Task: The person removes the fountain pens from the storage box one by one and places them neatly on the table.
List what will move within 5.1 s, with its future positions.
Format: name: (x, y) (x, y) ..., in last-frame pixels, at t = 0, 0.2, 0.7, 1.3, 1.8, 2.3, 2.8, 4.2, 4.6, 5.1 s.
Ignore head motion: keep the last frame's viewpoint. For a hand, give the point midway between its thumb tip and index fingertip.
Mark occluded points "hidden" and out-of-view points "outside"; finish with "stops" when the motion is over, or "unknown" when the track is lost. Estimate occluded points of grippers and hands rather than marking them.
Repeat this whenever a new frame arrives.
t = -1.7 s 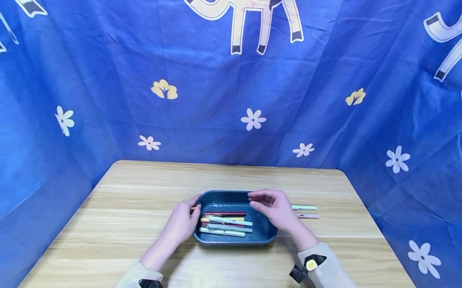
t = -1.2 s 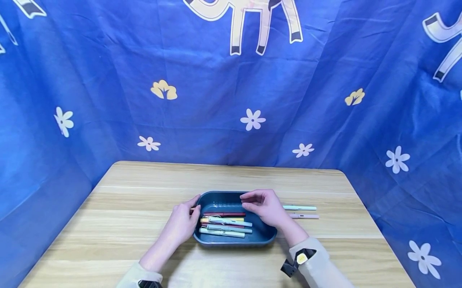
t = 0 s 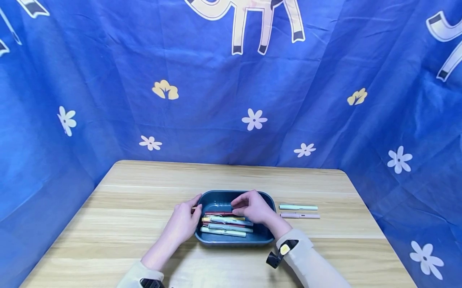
dark red fountain pen: (224, 214) (224, 214) (225, 214) (226, 212) (228, 208) (229, 207) (231, 206) (246, 204) (254, 203) (267, 202)
right hand: (219, 210) (220, 213) (221, 216) (222, 211) (222, 208) (223, 207) (225, 206) (242, 205) (251, 204) (265, 204)

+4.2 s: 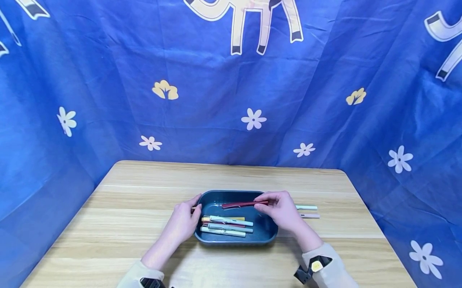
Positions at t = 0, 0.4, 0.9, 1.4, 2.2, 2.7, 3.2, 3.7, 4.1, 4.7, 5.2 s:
dark red fountain pen: (245, 204) (254, 203) (266, 202) (276, 202) (290, 205) (302, 207) (306, 216) (305, 222) stops
right hand: (242, 205) (251, 204) (264, 204) (275, 204) (288, 207) (299, 211) (305, 218) (301, 224) stops

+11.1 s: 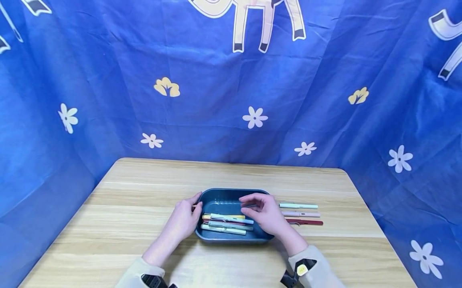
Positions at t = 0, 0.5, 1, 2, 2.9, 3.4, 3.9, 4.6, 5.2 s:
yellow fountain pen: (225, 216) (225, 216) (225, 216) (224, 216) (227, 209) (227, 207) (227, 205) (237, 197) (253, 198)
right hand: (228, 206) (223, 209) (222, 213) (221, 219) (222, 209) (223, 207) (225, 204) (237, 198) (256, 199)

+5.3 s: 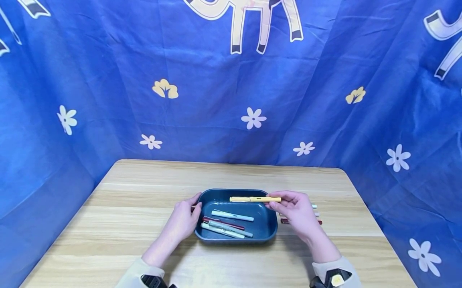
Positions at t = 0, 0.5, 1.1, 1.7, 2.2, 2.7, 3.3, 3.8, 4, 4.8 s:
yellow fountain pen: (256, 199) (274, 206) (296, 213) (306, 220) (306, 228) stops
right hand: (258, 200) (278, 209) (299, 216) (308, 225) (306, 231) (304, 235) (303, 233) (303, 233) (303, 233) (297, 222)

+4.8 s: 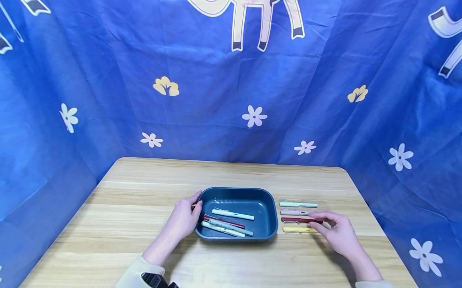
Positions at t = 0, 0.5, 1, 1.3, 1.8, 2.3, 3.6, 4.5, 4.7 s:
right hand: (298, 221) (284, 210) (267, 207) (257, 205) (245, 199) (233, 201) (226, 216) (226, 208) (227, 206)

